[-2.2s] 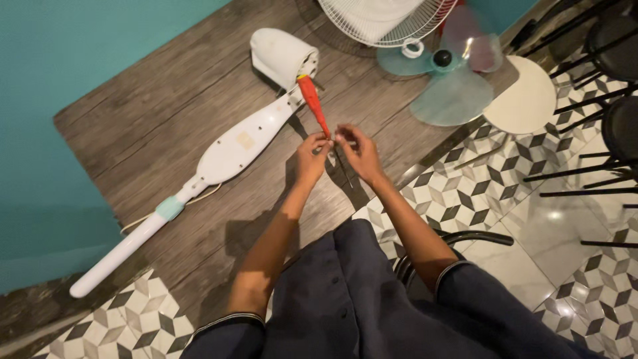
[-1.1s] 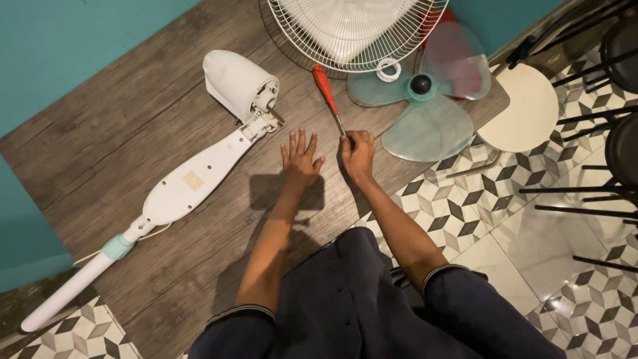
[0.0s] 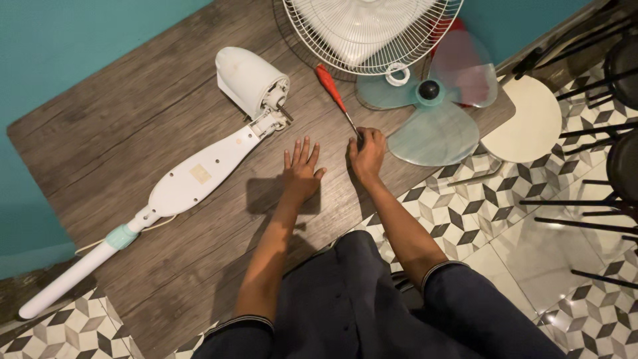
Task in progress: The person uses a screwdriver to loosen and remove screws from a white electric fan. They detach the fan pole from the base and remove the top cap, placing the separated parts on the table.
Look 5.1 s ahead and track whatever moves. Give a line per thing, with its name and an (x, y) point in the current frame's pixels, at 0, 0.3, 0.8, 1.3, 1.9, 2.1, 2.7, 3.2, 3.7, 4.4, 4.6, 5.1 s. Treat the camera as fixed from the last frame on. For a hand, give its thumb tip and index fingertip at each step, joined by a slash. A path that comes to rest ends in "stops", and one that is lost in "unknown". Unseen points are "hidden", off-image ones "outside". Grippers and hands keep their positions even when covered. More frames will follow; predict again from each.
red-handled screwdriver: (342, 108) (333, 118) stops
left hand: (326, 171)/(317, 144) (318, 179)/(310, 152) (288, 206)/(281, 177) (257, 218)/(247, 192) (193, 219)/(165, 198) (186, 218)/(157, 200) (186, 215)/(169, 200) stops
right hand: (352, 140)/(359, 130) (344, 146)/(353, 134) (308, 172)/(314, 156) (261, 187)/(262, 171) (205, 203)/(200, 188) (193, 207)/(186, 196) (181, 212)/(179, 208) (182, 215)/(173, 210) (179, 212)/(174, 208) (182, 209)/(174, 206) (182, 217)/(165, 206) (179, 211)/(172, 208)

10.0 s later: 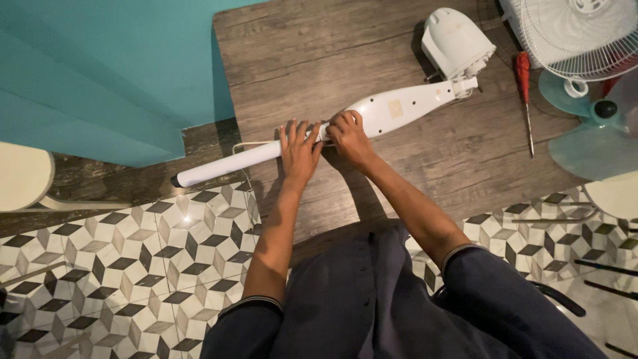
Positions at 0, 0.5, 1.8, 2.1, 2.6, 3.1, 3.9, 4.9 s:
white fan pole with teal collar: (239, 161) (239, 161) (239, 161) (239, 161) (239, 161) (239, 161) (239, 161) (268, 162)
white oval fan body with cord: (390, 110) (390, 110) (390, 110) (390, 110) (390, 110) (390, 110) (390, 110) (422, 109)
left hand: (322, 143)/(318, 121) (322, 144)/(320, 121) (323, 145)/(316, 121) (322, 148)/(313, 122) (323, 154)/(317, 128) (335, 155)/(332, 134) (330, 151)/(322, 122) (333, 152)/(321, 126)
right hand: (330, 135)/(328, 129) (328, 135)/(330, 128) (380, 141)/(379, 132) (398, 151)/(401, 142) (375, 151)/(389, 133) (365, 149)/(382, 128) (361, 142)/(367, 126) (341, 143)/(337, 126)

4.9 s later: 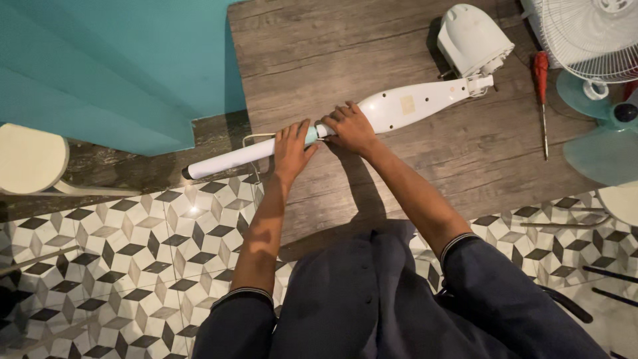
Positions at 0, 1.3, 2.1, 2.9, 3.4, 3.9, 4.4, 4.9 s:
white fan pole with teal collar: (249, 154) (249, 153) (249, 154) (244, 158) (236, 189) (250, 169) (263, 167) (274, 161)
white oval fan body with cord: (403, 106) (402, 106) (402, 107) (402, 107) (420, 98) (426, 101) (417, 102) (417, 102)
left hand: (319, 147)/(308, 120) (318, 142)/(312, 124) (320, 143)/(314, 126) (314, 145)/(309, 130) (277, 155)/(269, 147) (306, 150)/(302, 138) (321, 151)/(320, 142) (332, 151)/(332, 142)
right hand: (328, 138)/(324, 120) (330, 139)/(326, 121) (330, 141)/(326, 123) (329, 142)/(326, 124) (344, 127)/(341, 107) (344, 132)/(341, 109) (344, 143)/(345, 129) (348, 147)/(348, 139)

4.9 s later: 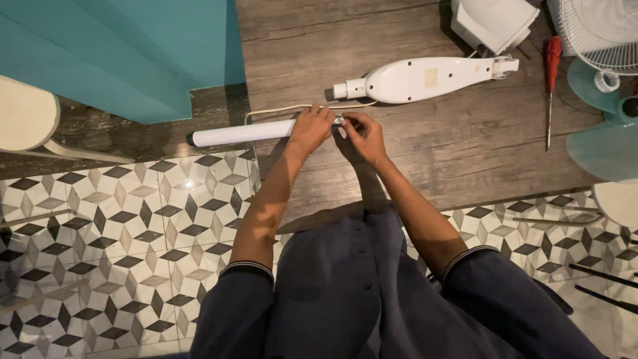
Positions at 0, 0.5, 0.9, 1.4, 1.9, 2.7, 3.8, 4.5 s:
white fan pole with teal collar: (265, 131) (270, 125) (292, 123) (320, 126) (338, 137) (375, 141) (437, 148) (453, 147)
left hand: (327, 127)/(328, 117) (329, 134)/(333, 112) (305, 133)/(306, 111) (311, 138)/(308, 117) (329, 148)/(327, 125) (370, 151)/(367, 129) (427, 164)/(429, 143) (437, 166)/(440, 150)
right hand: (343, 123)/(344, 115) (347, 124)/(349, 116) (369, 122)/(370, 113) (396, 124)/(398, 115) (405, 139)/(416, 130) (431, 140)/(452, 132) (451, 146)/(481, 137) (446, 151)/(461, 143)

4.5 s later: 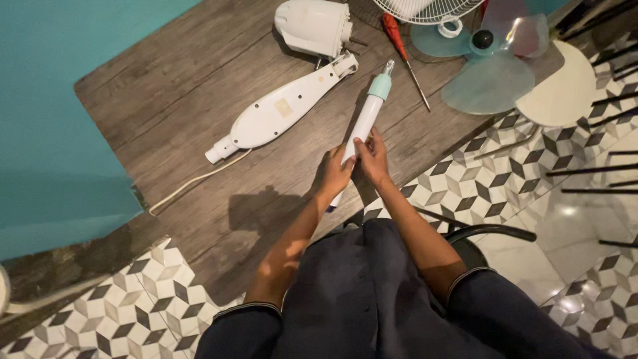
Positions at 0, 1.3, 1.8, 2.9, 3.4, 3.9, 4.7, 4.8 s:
white fan pole with teal collar: (360, 133) (392, 68) (386, 66) (356, 67) (344, 55) (353, 50) (355, 29) (356, 25)
white oval fan body with cord: (279, 110) (279, 110) (279, 110) (240, 122) (227, 128) (222, 130) stops
white fan motor housing: (313, 27) (313, 27) (319, 28) (304, 30) (286, 30) (285, 38) stops
left hand: (354, 159)/(349, 142) (358, 57)/(340, 30) (342, 56)/(324, 25) (307, 63)/(295, 40) (291, 61)/(278, 37) (313, 62)/(300, 42) (371, 94)/(365, 72) (370, 92)/(365, 70)
right hand: (356, 139)/(369, 123) (391, 80)/(398, 56) (388, 77)/(393, 56) (358, 73)/(359, 56) (345, 59)/(345, 43) (354, 52)/(357, 35) (373, 68)/(381, 52) (375, 64)/(384, 49)

